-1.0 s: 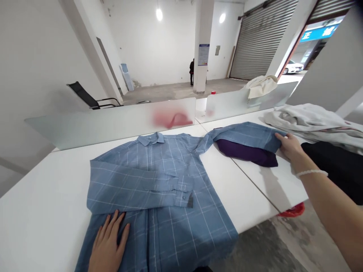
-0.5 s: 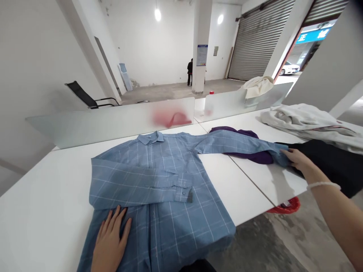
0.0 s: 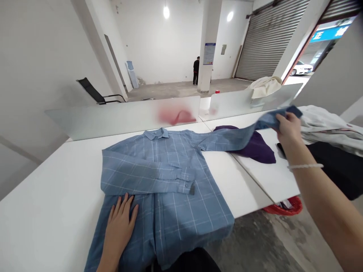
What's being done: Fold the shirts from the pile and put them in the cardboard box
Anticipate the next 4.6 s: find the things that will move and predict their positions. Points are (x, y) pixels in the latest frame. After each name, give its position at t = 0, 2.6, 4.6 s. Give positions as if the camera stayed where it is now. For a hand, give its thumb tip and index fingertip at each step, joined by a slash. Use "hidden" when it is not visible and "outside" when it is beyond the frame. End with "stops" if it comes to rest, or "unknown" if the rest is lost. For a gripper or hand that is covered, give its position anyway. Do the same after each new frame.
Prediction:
blue checked shirt: (164, 183) (149, 201) (150, 178)
left hand: (136, 208)/(133, 197) (42, 236)/(66, 223) (100, 212)/(84, 206)
right hand: (275, 115)/(274, 113) (222, 152)/(209, 151) (185, 164)/(181, 162)

